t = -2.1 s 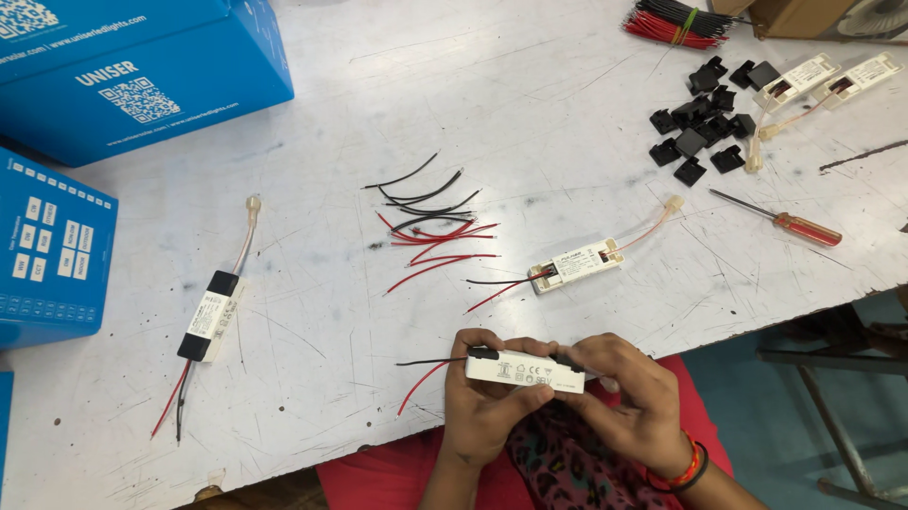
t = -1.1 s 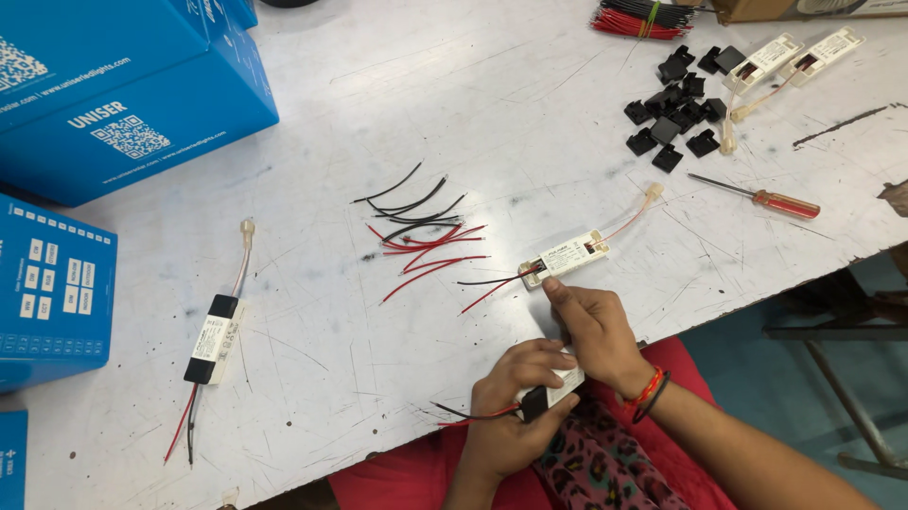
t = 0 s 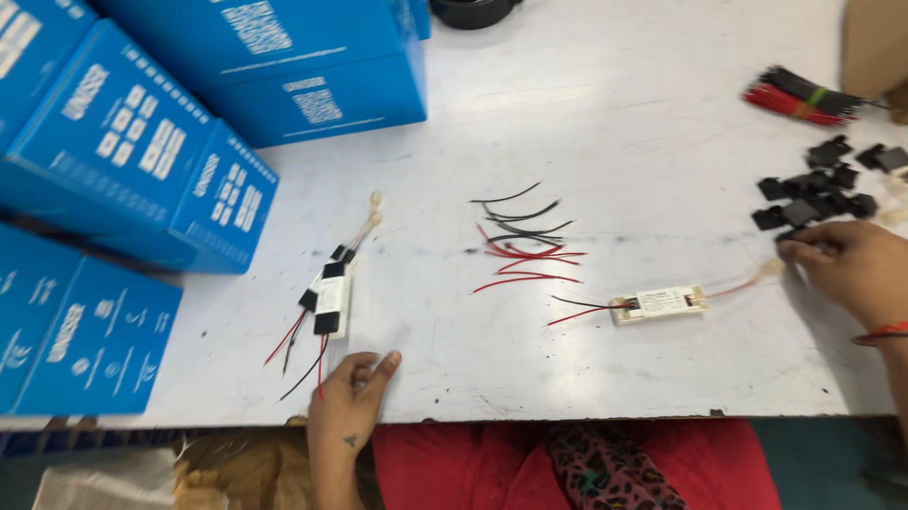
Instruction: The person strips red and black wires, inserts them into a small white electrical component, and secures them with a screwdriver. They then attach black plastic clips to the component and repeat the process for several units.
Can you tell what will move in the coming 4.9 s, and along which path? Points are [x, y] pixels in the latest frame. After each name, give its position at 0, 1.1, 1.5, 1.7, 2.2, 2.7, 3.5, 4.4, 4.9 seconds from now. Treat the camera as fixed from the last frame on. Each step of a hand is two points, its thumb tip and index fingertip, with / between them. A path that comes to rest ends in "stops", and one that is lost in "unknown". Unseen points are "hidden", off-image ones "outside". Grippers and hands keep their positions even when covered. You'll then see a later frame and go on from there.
white LED driver with red and black leads: [658, 303] [658, 303] [658, 303] [658, 303] [638, 297] [644, 301] [645, 305] [621, 320] [635, 317]
black plastic clip: [789, 242] [652, 387] [678, 331] [637, 295] [617, 293] [615, 294] [618, 295] [620, 307] [622, 304]
left hand: [386, 361]/[365, 364] [653, 421]/[656, 415] [628, 348]/[613, 324] [601, 310]/[598, 299] [598, 312]/[596, 302] [596, 311]/[592, 303] [593, 311]/[588, 304] [563, 327]/[560, 316] [580, 320]/[575, 311]
right hand: [781, 252]/[801, 251] [659, 444]/[659, 407] [683, 360]/[682, 328] [643, 324]/[638, 297] [630, 321]/[622, 297] [624, 320]/[619, 302] [617, 321]/[615, 301] [602, 329]/[600, 310] [612, 328]/[606, 306]

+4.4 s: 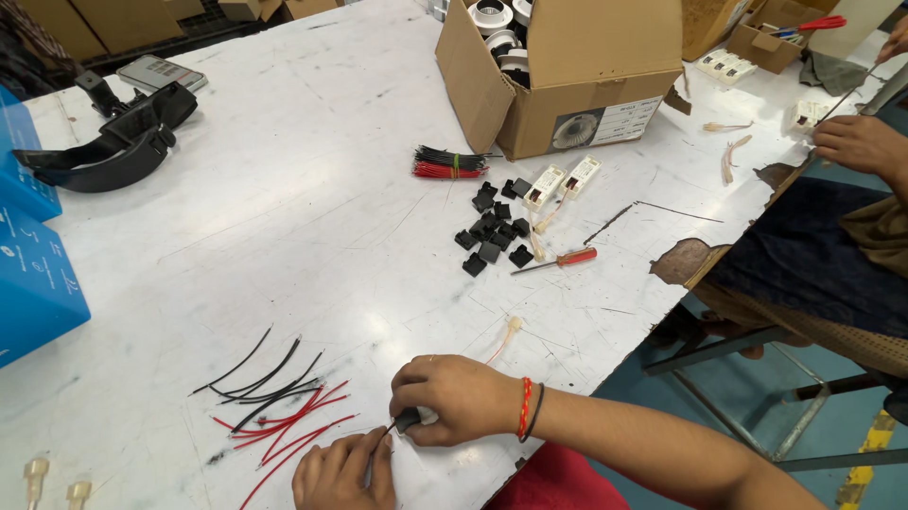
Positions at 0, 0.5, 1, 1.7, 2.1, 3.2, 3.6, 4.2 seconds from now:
white LED driver with red and black leads: [426, 411] [434, 406] [440, 389] [442, 385] [442, 385] [455, 433] [453, 439] [462, 503]
black plastic clip: [406, 419] [411, 414] [420, 401] [420, 396] [419, 396] [432, 457] [433, 459] [467, 486]
left hand: [386, 442]/[379, 433] [391, 434]/[384, 427] [403, 425]/[392, 414] [403, 414]/[399, 413] [401, 413]/[397, 413] [447, 469]/[421, 435] [443, 469]/[423, 441] [490, 507]/[440, 457]
right hand: [412, 436]/[401, 418] [419, 430]/[403, 412] [431, 416]/[412, 396] [437, 412]/[419, 395] [435, 412]/[419, 396] [459, 465]/[438, 423] [455, 464]/[436, 428] [483, 484]/[460, 475]

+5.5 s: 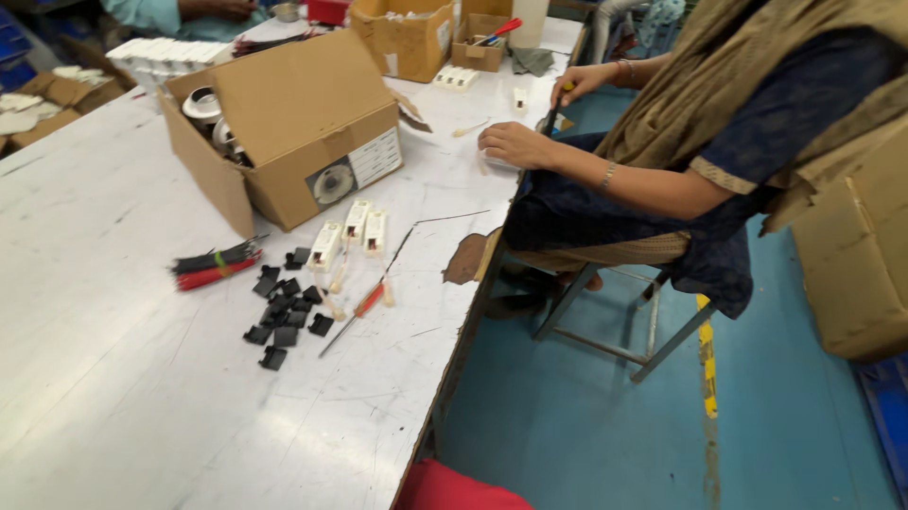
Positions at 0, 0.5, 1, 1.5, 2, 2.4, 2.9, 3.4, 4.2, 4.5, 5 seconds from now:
black plastic clip: [321, 324] [321, 324] [321, 324] [321, 324] [321, 324] [321, 324] [338, 301] outside outside outside outside
right hand: [453, 164]/[446, 155] [439, 228]/[445, 229] outside [350, 477]/outside [384, 446]/outside [322, 427]/[329, 437] [338, 315]/[337, 296] [297, 499]/[268, 484] outside outside outside

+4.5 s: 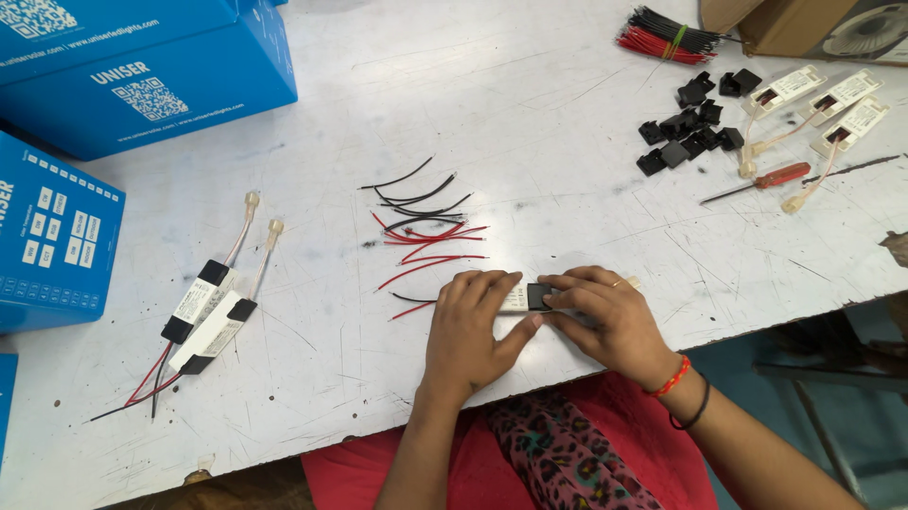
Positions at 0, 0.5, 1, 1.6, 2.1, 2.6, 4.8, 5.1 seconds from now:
white LED driver with red and black leads: [511, 299] [525, 338] [529, 345] [524, 342] [533, 348] [531, 353] [212, 309] [212, 309]
black plastic clip: [539, 296] [555, 347] [560, 350] [559, 341] hidden hidden [231, 279] [231, 279]
left hand: [537, 319]/[516, 279] [547, 353]/[537, 315] [550, 359]/[541, 328] [535, 362]/[534, 317] [555, 363]/[547, 333] [548, 365]/[540, 332] [32, 274]/outside unknown
right hand: [547, 320]/[554, 303] [561, 356]/[550, 310] [566, 362]/[555, 323] [569, 342]/[556, 316] [561, 368]/[567, 337] [566, 367]/[580, 344] [571, 282]/[592, 291] [576, 279]/[596, 291]

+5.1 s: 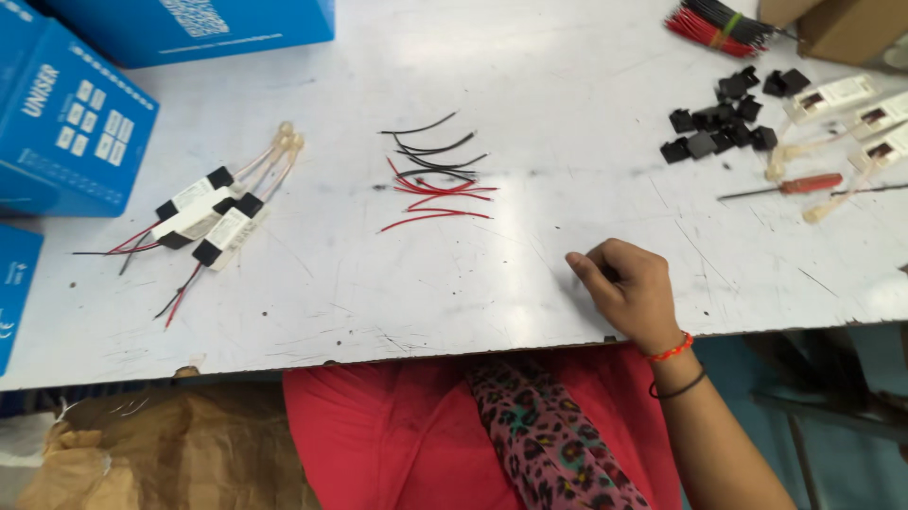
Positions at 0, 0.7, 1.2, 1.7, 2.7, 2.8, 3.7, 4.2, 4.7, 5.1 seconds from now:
white LED driver with clear connector: [830, 98] [830, 98] [814, 93] outside [579, 198] [579, 198] [617, 243] [574, 267] [578, 297] [575, 274]
white LED driver with clear connector: [880, 115] [880, 115] [832, 117] [888, 134] [575, 275] [575, 253] [560, 195] [561, 239] [572, 272] [576, 249]
white LED driver with clear connector: [882, 147] [882, 147] [849, 132] [844, 199] [533, 244] [535, 239] [533, 188] [546, 220] [567, 247] [575, 222]
red-handled screwdriver: [782, 188] [782, 188] [782, 188] [782, 188] [782, 188] [782, 188] [782, 188] [782, 188] [761, 169] [744, 245]
right hand: [573, 259]/[592, 275] [879, 177]/[887, 71] [847, 164]/[813, 86] [833, 215]/[894, 119] [565, 321]/[601, 270] [563, 301]/[595, 264] [589, 290]/[614, 254] [631, 278]/[618, 260] [749, 177]/[760, 151] [744, 256]/[773, 235]

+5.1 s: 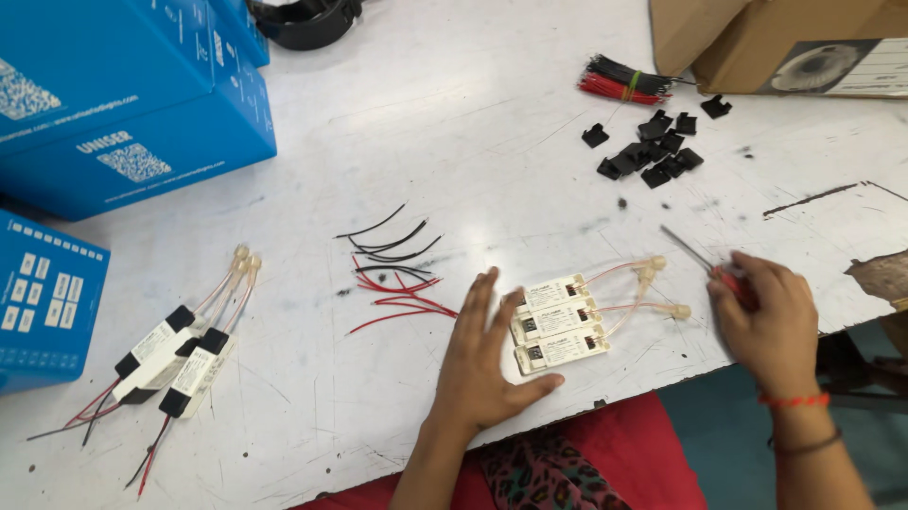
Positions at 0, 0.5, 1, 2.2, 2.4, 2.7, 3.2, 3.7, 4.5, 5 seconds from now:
red-handled screwdriver: [712, 269] [758, 317] [678, 351] [564, 336] [561, 336] [575, 334] [567, 338] [558, 339] [566, 335] [599, 343]
short red wire: [397, 315] hidden hidden [507, 361] [506, 351] [513, 356] [512, 358] [510, 359] [497, 363] [489, 375]
left hand: [550, 373]/[522, 300] [425, 317]/[418, 297] [425, 320]/[417, 309] [501, 370]/[498, 359] [497, 363]/[494, 352] [509, 361]/[505, 354] [509, 362]/[506, 356] [511, 363]/[508, 357] [488, 352]/[486, 345] [416, 312]/[412, 304]
right hand: [716, 284]/[736, 260] [776, 332]/[780, 330] [714, 359]/[723, 341] [564, 355]/[576, 298] [572, 350]/[586, 288] [584, 348]/[600, 288] [575, 353]/[585, 295] [566, 357]/[569, 299] [581, 349]/[588, 291] [618, 353]/[641, 295]

